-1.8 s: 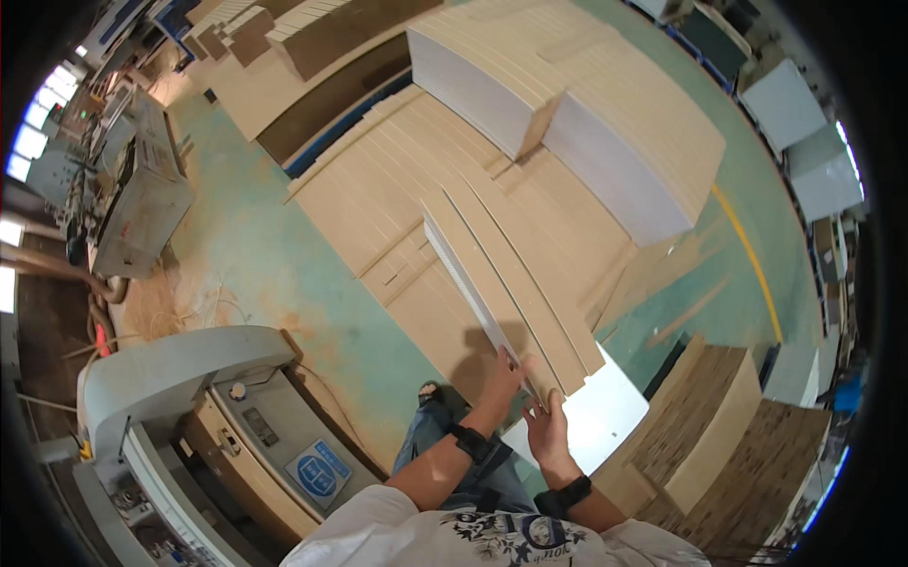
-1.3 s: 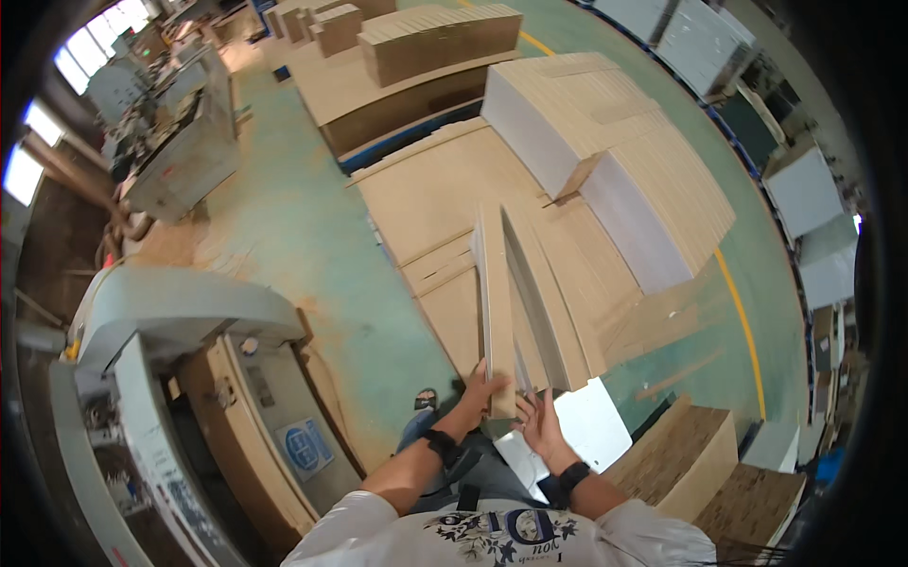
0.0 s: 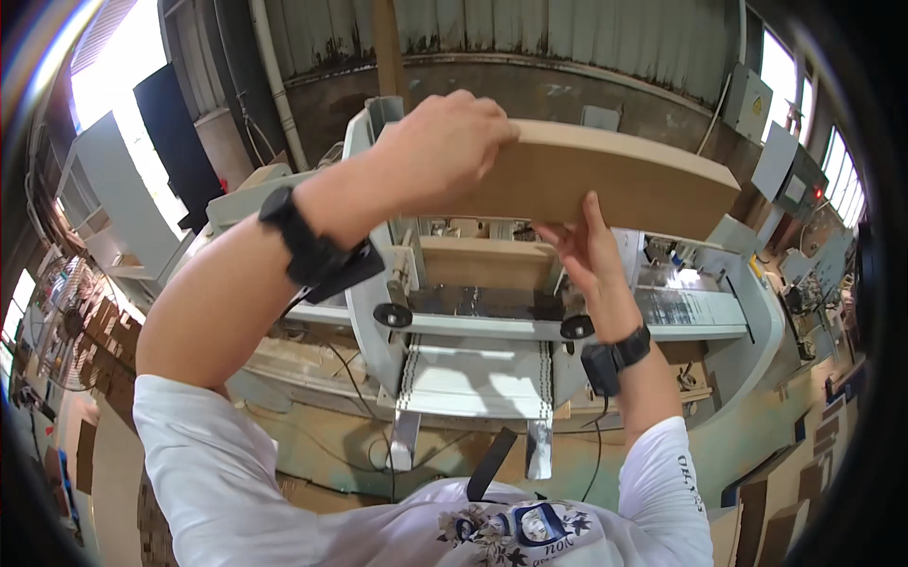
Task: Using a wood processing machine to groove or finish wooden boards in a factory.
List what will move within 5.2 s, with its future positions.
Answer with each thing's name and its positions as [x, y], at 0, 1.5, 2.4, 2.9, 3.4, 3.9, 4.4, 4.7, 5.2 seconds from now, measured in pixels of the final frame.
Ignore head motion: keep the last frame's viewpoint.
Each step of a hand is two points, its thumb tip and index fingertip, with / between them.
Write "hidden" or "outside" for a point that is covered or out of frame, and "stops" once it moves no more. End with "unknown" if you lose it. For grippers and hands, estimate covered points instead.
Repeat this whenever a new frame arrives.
bundle of white-edged drilled boards: hidden [461, 403] [461, 403] [461, 403] [482, 404] [489, 407] [484, 443] stops
left hand: [485, 151]/[508, 132] [303, 425]/[306, 426] outside [414, 387]/[406, 371] [403, 379]/[403, 376] [455, 424]/[459, 382] [439, 448]/[428, 413] [385, 418]/[390, 409] [475, 458]/[475, 412]
right hand: [588, 193]/[568, 183] [487, 366]/[481, 374] [521, 524]/[521, 525] [546, 437]/[567, 416] [537, 434]/[561, 412] [538, 430]/[566, 414] [563, 432]/[559, 419] [554, 438]/[555, 422] [559, 422]/[565, 409]

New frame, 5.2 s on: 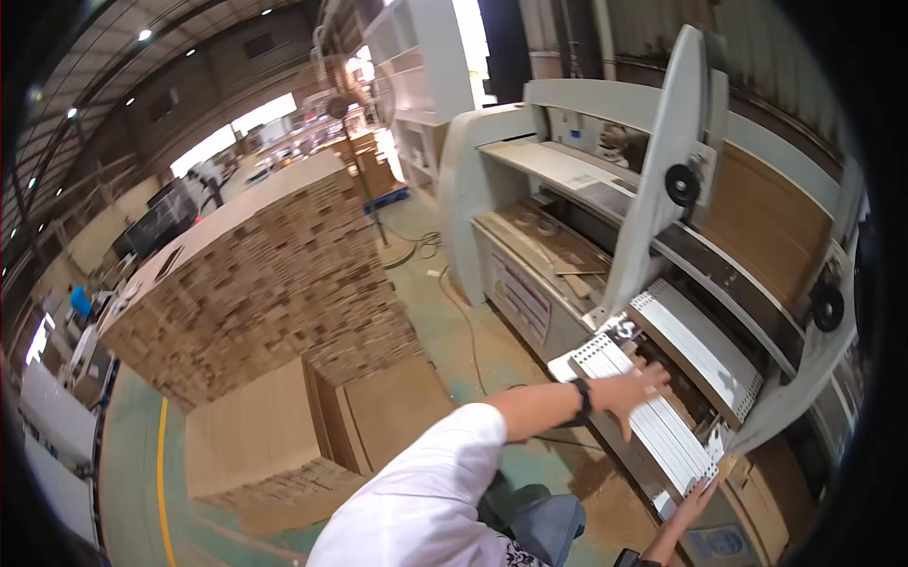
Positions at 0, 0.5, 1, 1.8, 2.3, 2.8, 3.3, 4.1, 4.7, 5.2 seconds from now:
bundle of white-edged drilled boards: [645, 422] [613, 450] [558, 486] [690, 442] [702, 456] [712, 469] [515, 430] [344, 419] [353, 438] [352, 436]
left hand: [622, 437]/[665, 386] [595, 482]/[649, 437] [565, 524]/[596, 533] [461, 479]/[455, 454] [430, 475]/[426, 456] [354, 485]/[351, 474] [299, 426]/[289, 422] unknown
right hand: [706, 480]/[717, 474] [698, 474]/[721, 457] [555, 535]/[567, 507] [687, 499]/[717, 458] unknown

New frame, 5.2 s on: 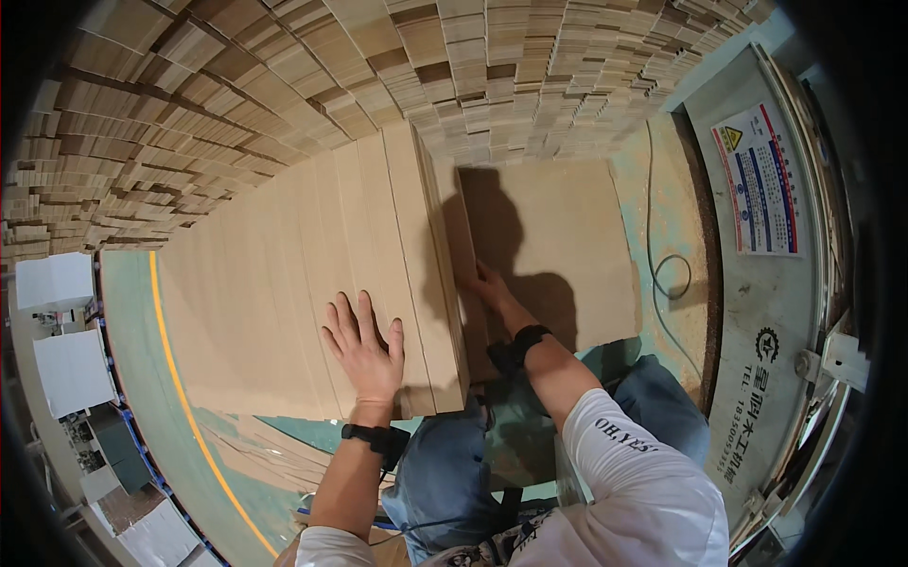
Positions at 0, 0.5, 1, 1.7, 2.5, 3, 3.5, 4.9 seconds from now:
bundle of white-edged drilled boards: [463, 269] [455, 248] [502, 299] hidden hidden hidden hidden hidden
bundle of white-edged drilled boards: [823, 453] [823, 453] [823, 453] [812, 439] [810, 448] [797, 473] [720, 542] [760, 521]
left hand: [396, 323]/[362, 293] [386, 318]/[355, 290] [443, 269]/[411, 239] [854, 364]/[852, 346] [801, 440]/[825, 422] [784, 462]/[811, 446] [705, 536]/[733, 536] [711, 523]/[737, 505]
right hand: [456, 276]/[469, 257] [458, 268]/[474, 255] [752, 476]/[750, 455] [740, 520]/[758, 513] [742, 519]/[758, 511] [748, 514]/[760, 511] [740, 556]/[747, 540] [727, 546]/[756, 532]

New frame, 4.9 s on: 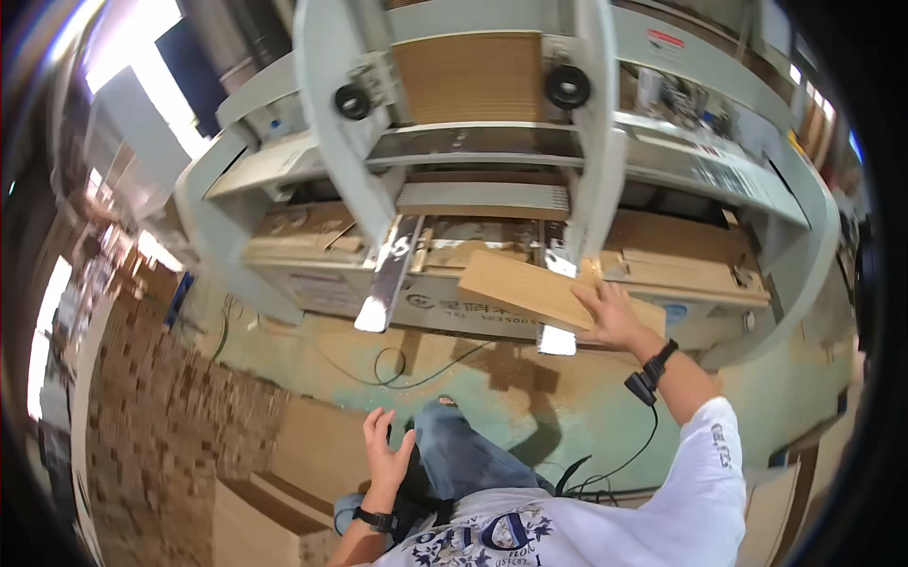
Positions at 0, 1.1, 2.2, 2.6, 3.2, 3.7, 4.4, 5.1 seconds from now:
bundle of white-edged drilled boards: [553, 296] [293, 490] [275, 492] hidden hidden hidden hidden hidden
left hand: [413, 435]/[392, 412] [286, 536]/[271, 539] [286, 541]/[272, 545] [275, 489]/[263, 487] [482, 336]/[469, 327] [515, 299]/[503, 284] [530, 295]/[534, 279] [401, 385]/[402, 380]
right hand: [582, 340]/[577, 290] [297, 493]/[304, 491] [276, 479]/[283, 477] [509, 330]/[518, 304] [540, 314]/[555, 288] [544, 319]/[558, 293] [545, 318]/[558, 292] [544, 311]/[558, 286]

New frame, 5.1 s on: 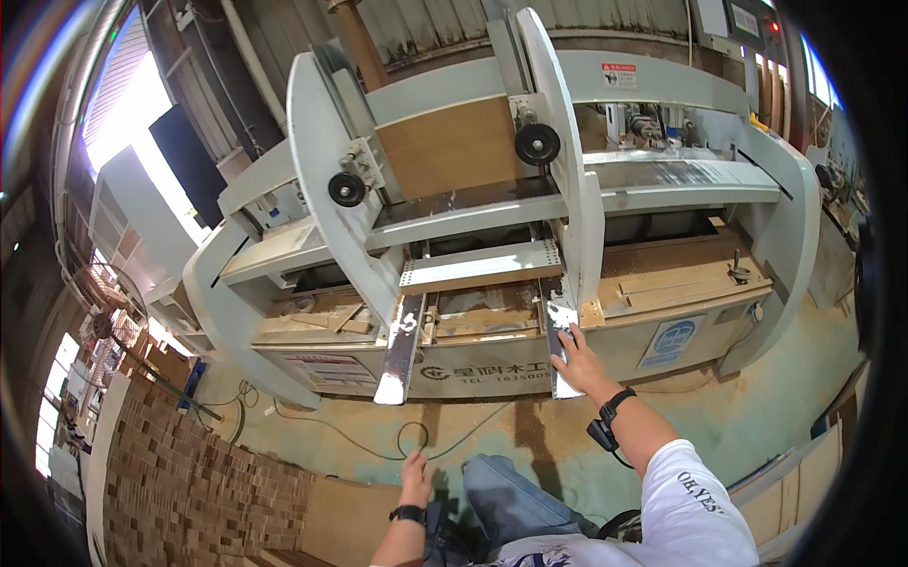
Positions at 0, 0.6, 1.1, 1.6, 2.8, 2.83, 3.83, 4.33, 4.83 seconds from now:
left hand: [426, 454]/[426, 449] [462, 512]/[465, 519] [464, 521]/[464, 526] [461, 522]/[465, 527] [469, 527]/[470, 530] stops
right hand: [555, 360]/[564, 334] [562, 346]/[566, 327] [565, 341]/[569, 323] [561, 344]/[567, 326] stops

